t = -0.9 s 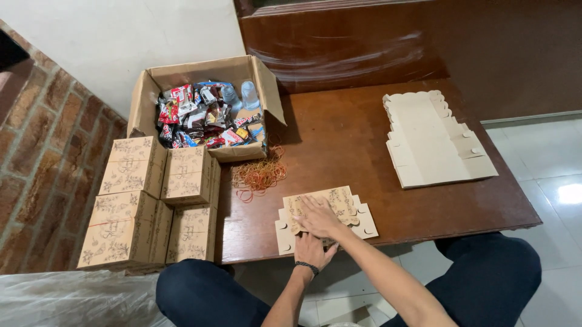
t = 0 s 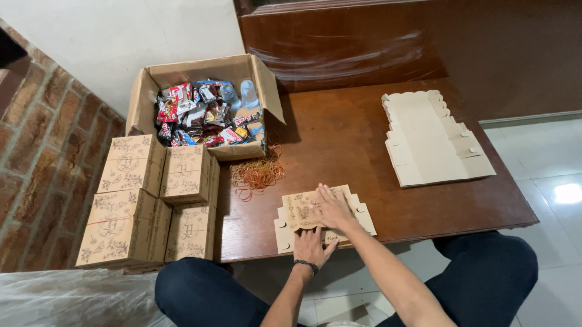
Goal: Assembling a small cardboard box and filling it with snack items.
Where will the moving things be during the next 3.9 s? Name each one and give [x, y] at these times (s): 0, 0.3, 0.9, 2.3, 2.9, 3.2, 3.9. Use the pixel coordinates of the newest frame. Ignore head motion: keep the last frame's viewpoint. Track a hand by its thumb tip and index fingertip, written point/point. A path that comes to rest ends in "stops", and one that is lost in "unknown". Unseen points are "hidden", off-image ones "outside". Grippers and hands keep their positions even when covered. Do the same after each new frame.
flat cardboard box blank with scalloped edge: [324, 219] [322, 218] [322, 219] [321, 206] stops
left hand: [338, 239]/[320, 228] [337, 240]/[320, 227] [338, 239]/[318, 231] [336, 240]/[322, 222] [321, 230]/[321, 226] [319, 234]/[320, 234] [333, 257]/[318, 249]
right hand: [307, 206]/[314, 188] [329, 201]/[334, 185] [334, 244]/[326, 211] [344, 187]/[342, 178] [352, 232]/[353, 220] [345, 224]/[350, 218] [335, 240]/[341, 239]

